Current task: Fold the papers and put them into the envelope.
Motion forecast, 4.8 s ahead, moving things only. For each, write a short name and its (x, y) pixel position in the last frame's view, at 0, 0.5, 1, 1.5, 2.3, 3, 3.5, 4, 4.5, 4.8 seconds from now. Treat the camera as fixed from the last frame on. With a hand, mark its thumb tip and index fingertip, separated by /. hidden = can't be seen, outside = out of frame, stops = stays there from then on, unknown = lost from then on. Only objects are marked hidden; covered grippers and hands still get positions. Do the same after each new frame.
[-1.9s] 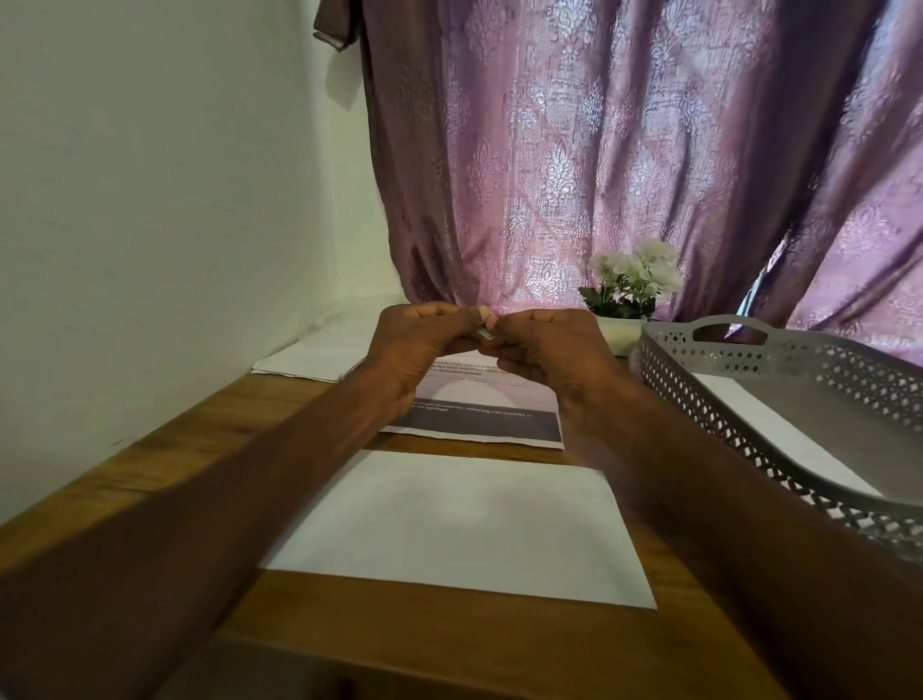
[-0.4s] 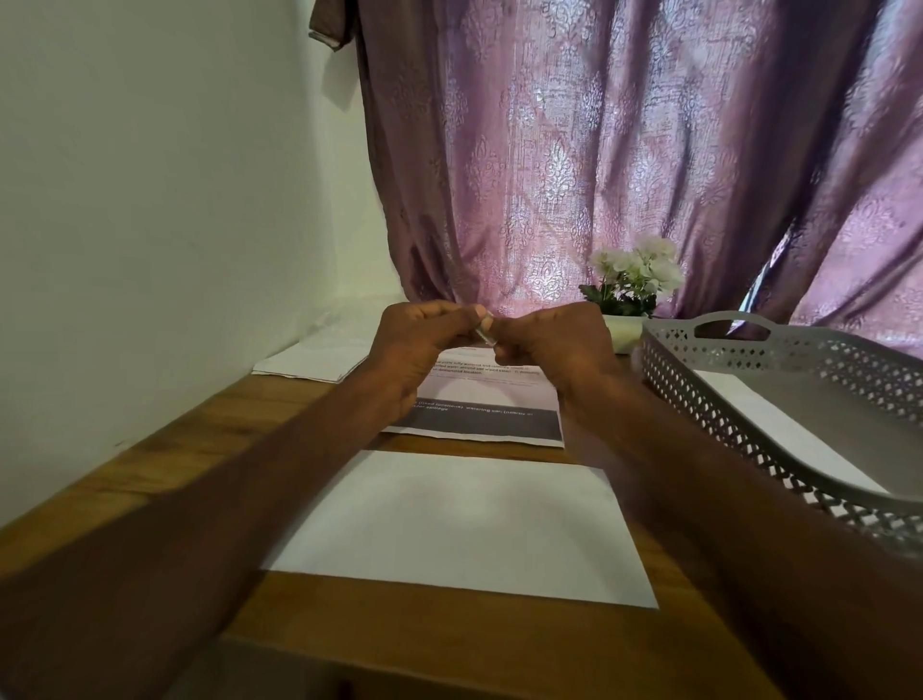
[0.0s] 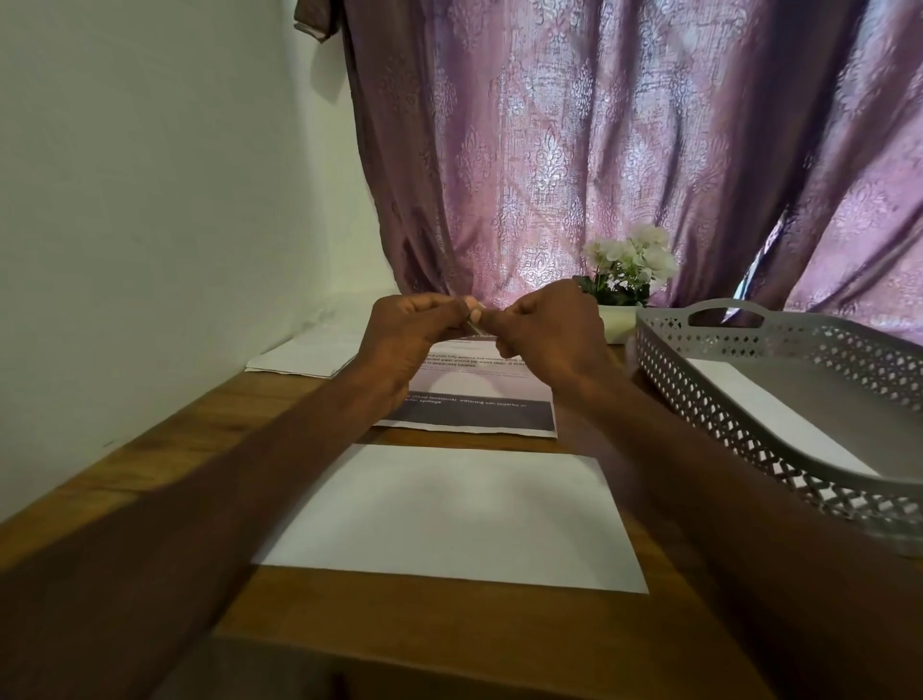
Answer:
small postage stamp: (475, 326) (467, 299) (426, 288) (490, 337) (532, 352) (601, 514) (615, 541) (608, 537) stops
left hand: (470, 295)/(470, 301) (456, 283)/(461, 293) (427, 274)/(424, 283) (481, 312)/(485, 312) (504, 350)/(503, 318) (573, 493)/(569, 472) (572, 501)/(569, 481) (573, 497)/(568, 474) (593, 520)/(563, 474) (594, 523)/(564, 475)
right hand: (477, 297)/(498, 332) (473, 296)/(481, 315) (493, 307)/(488, 338) (488, 325)/(488, 312) (529, 347)/(530, 345) (603, 520)/(607, 507) (628, 567)/(621, 534) (612, 550)/(609, 530) (613, 540)/(620, 513) (617, 510)/(617, 512)

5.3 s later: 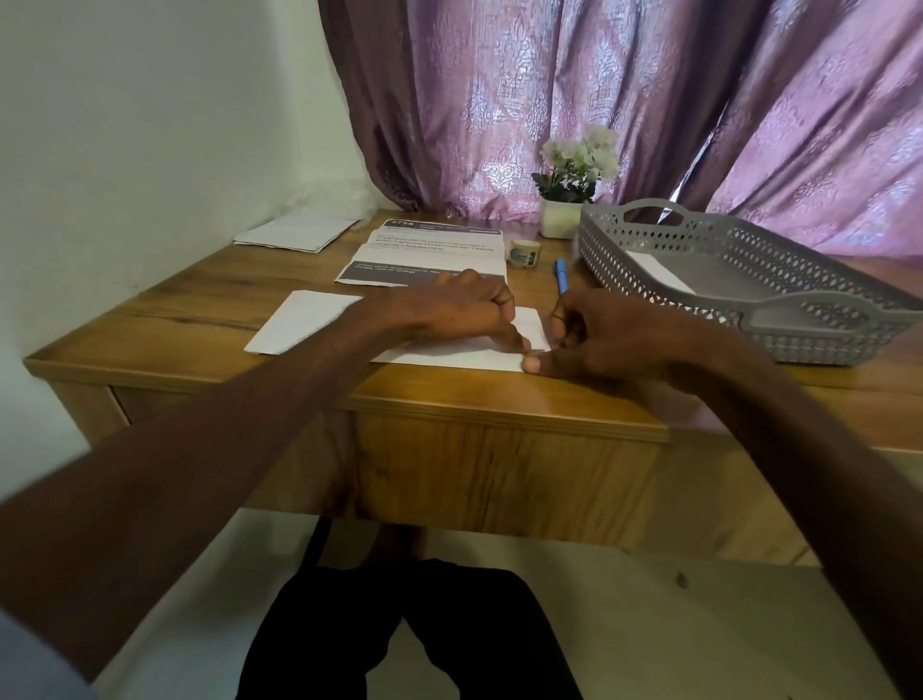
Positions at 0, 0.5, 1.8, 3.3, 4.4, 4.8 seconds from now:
small postage stamp: (537, 356) (537, 355) (536, 351) (629, 235) hidden hidden
white sealed envelope: (411, 351) (411, 351) (416, 330) (579, 113) (669, 278) (661, 279)
left hand: (527, 342)/(510, 324) (526, 342)/(508, 322) (300, 303)/(257, 318) (441, 42)/(433, 26) (608, 206)/(620, 206) (570, 204)/(584, 193)
right hand: (518, 368)/(549, 347) (526, 332)/(555, 336) (539, 315)/(534, 323) (642, 112)/(648, 104) (704, 310)/(735, 321) (676, 280)/(694, 271)

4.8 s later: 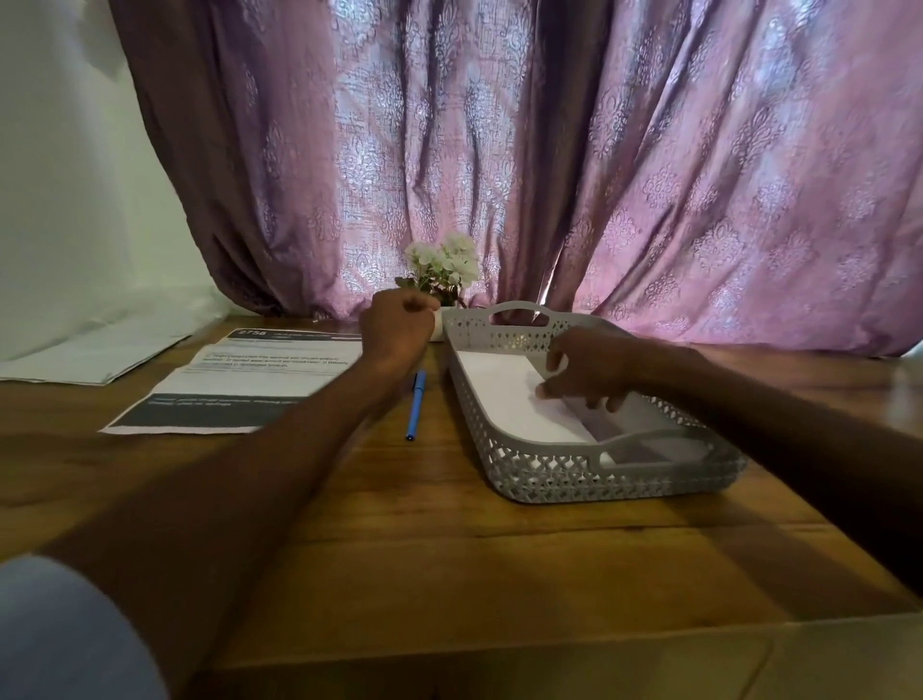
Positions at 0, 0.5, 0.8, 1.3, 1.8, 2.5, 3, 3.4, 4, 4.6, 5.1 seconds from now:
printed paper sheet: (252, 375) (252, 375) (252, 375) (252, 375) (252, 375) (237, 381) (223, 364) (225, 358) (237, 384) (230, 387) (260, 374)
left hand: (424, 313)/(438, 301) (454, 330)/(454, 327) (453, 328)/(455, 329) (448, 318)/(448, 324) (190, 319)/(181, 320) (223, 344)/(181, 345) (202, 326)/(188, 333) (166, 310)/(175, 303) (170, 319)/(178, 291) (117, 324)/(155, 311) (183, 332)/(192, 326)
right hand: (537, 391)/(557, 378) (469, 376)/(472, 358) (521, 371)/(539, 350) (507, 381)/(529, 368) (256, 320)/(276, 331) (223, 388)/(261, 383) (213, 390)/(248, 370) (254, 323)/(292, 291) (328, 295)/(319, 275) (305, 321)/(308, 308) (335, 315)/(338, 289)

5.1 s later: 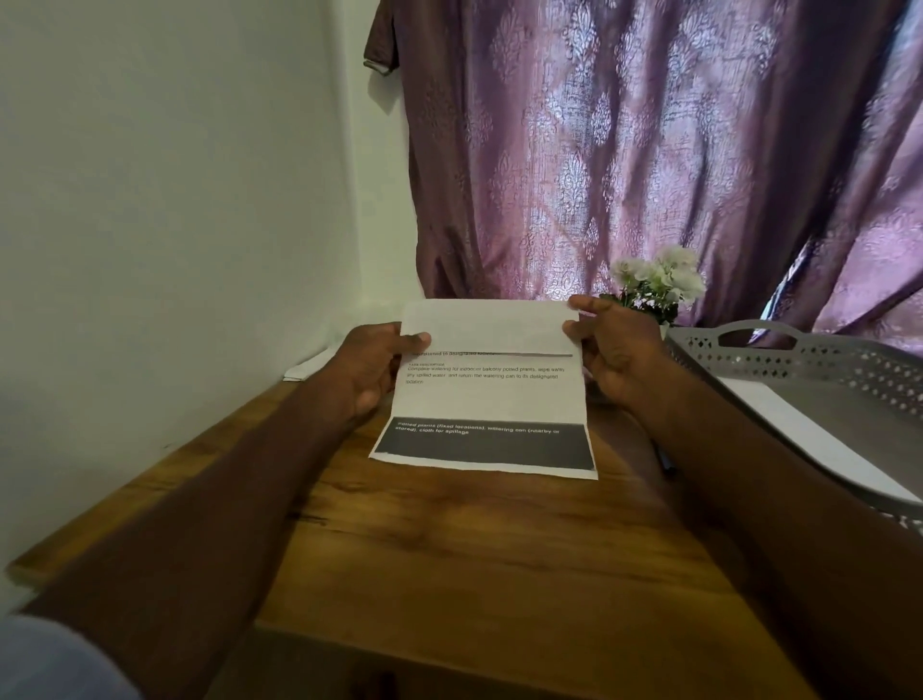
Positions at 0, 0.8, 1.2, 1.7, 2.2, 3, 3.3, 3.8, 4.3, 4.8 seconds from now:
printed paper sheet: (489, 387) (489, 374) (476, 374) (481, 374) (475, 375) (484, 342) (489, 330) (462, 389) (481, 423) (457, 430)
left hand: (429, 345)/(431, 340) (407, 338)/(416, 329) (405, 337)/(404, 326) (383, 336)/(409, 323) (403, 322)/(402, 321) (421, 341)/(421, 339) (409, 351)/(413, 335) (371, 345)/(389, 348) (481, 407)/(481, 395) (467, 410)/(470, 379)
right hand: (563, 332)/(566, 306) (562, 337)/(557, 326) (559, 337)/(554, 324) (558, 329)/(551, 326) (548, 330)/(551, 323) (532, 337)/(541, 331) (547, 351)/(547, 331) (557, 374)/(531, 353) (540, 354)/(507, 348) (446, 384)/(450, 379)

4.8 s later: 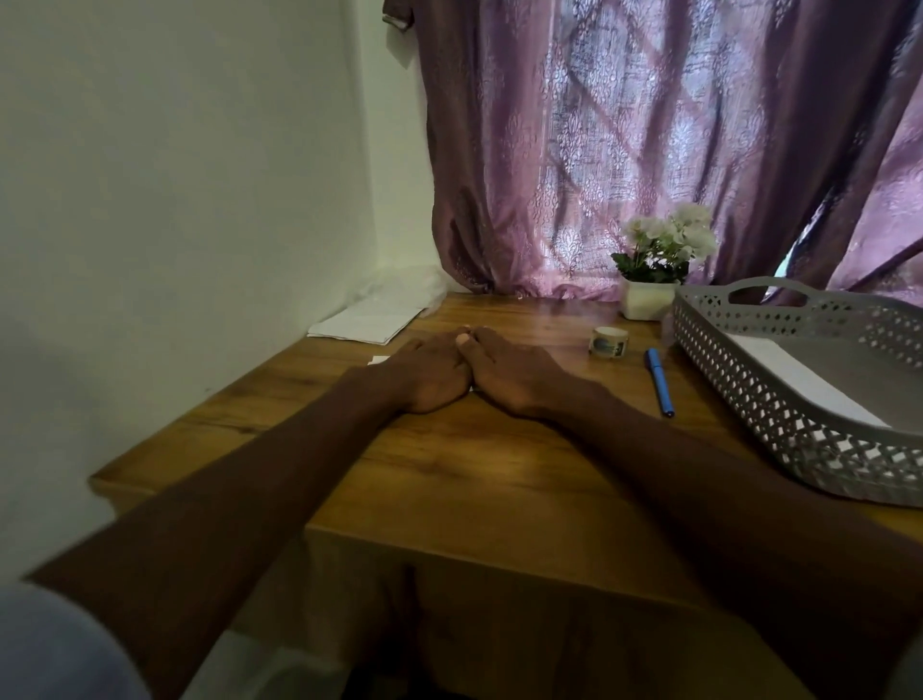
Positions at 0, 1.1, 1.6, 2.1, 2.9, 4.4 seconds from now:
printed paper sheet: (470, 378) (450, 378) (439, 375) (444, 376) (487, 336) (492, 335)
white envelope with yellow strip: (368, 319) (368, 319) (368, 319) (368, 319) (368, 319) (398, 279)
left hand: (479, 360)/(483, 332) (435, 384)/(434, 359) (421, 367)/(398, 370) (405, 370)/(389, 383) (315, 319)/(324, 291) (302, 246)/(332, 237)
right hand: (459, 334)/(463, 332) (479, 349)/(475, 351) (486, 369)/(481, 366) (505, 369)/(505, 355) (475, 334)/(506, 327) (496, 243)/(494, 224)

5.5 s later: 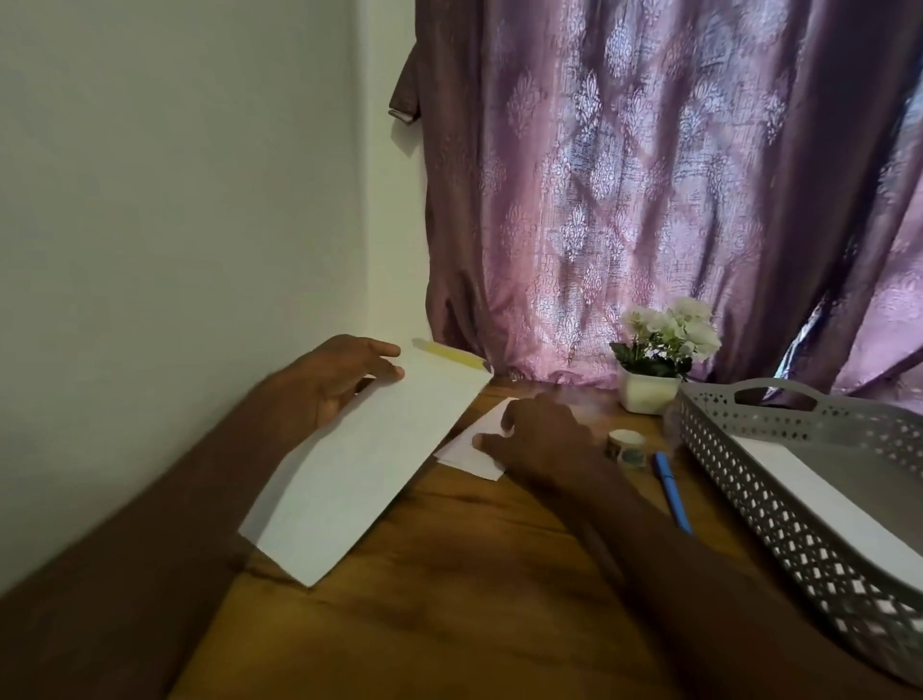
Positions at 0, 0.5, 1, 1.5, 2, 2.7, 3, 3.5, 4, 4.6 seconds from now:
printed paper sheet: (482, 442) (497, 436) (505, 438) (522, 353) (538, 343) stops
white envelope with yellow strip: (368, 455) (358, 482) (357, 506) (373, 510) (387, 528) stops
left hand: (403, 380)/(405, 359) (387, 389)/(404, 367) (414, 378)/(405, 381) (432, 377)/(428, 389) (475, 436)/(482, 404) stops
right hand: (475, 436)/(506, 431) (469, 451)/(509, 420) (499, 451)/(527, 405) (524, 363)/(532, 344) (531, 380)/(543, 360) stops

